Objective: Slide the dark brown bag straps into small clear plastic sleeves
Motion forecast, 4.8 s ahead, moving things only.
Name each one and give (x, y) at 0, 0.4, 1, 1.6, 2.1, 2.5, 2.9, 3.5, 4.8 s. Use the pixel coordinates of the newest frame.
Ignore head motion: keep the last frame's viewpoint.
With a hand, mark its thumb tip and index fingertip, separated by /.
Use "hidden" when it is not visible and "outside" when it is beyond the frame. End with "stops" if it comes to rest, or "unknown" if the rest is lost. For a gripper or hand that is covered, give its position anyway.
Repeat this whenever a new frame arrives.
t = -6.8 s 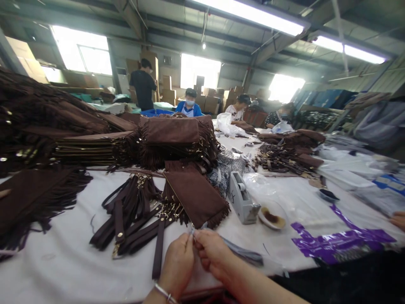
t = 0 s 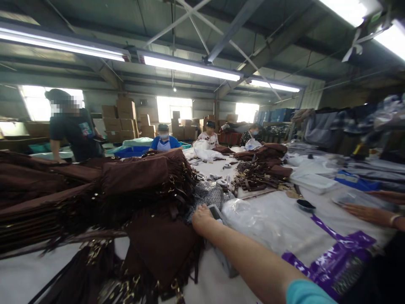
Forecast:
dark brown bag strap: hidden hidden outside outside outside (188, 301) outside outside outside

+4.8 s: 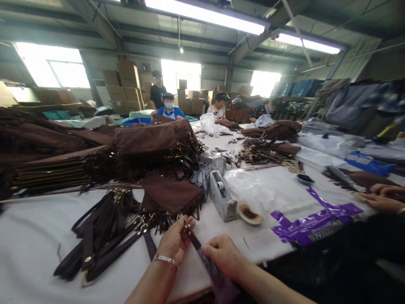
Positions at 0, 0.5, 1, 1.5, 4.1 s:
dark brown bag strap: (208, 263) (202, 258) (201, 249) (198, 255) (163, 263)
small clear plastic sleeve: (218, 280) (204, 261) (202, 250) (195, 250) (164, 254)
left hand: (185, 218)/(186, 217) (180, 219)/(183, 222) (179, 221)/(182, 225) (177, 223)/(178, 226) (160, 254)/(164, 267)
right hand: (205, 249)/(215, 260) (183, 222)/(190, 234) (181, 215)/(182, 224) (186, 234)/(195, 242) (171, 225)/(173, 228)

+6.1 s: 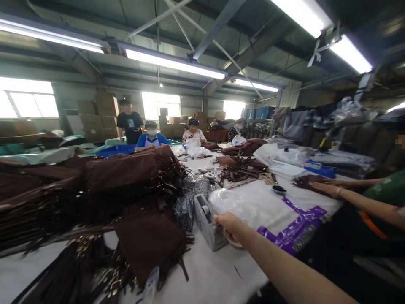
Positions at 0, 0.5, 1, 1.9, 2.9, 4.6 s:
piece of clear tape: (212, 220) (220, 237) (193, 284) outside outside hidden
right hand: (215, 217)/(216, 223) (222, 236)/(222, 242) (196, 282)/(197, 293) outside outside outside

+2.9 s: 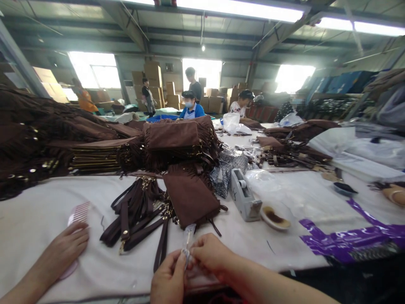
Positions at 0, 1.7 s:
dark brown bag strap: (187, 260) (205, 280)
small clear plastic sleeve: (187, 253) (205, 270)
left hand: (187, 253)/(186, 254) (200, 253)/(205, 257)
right hand: (193, 256)/(191, 263) (206, 251)/(205, 258)

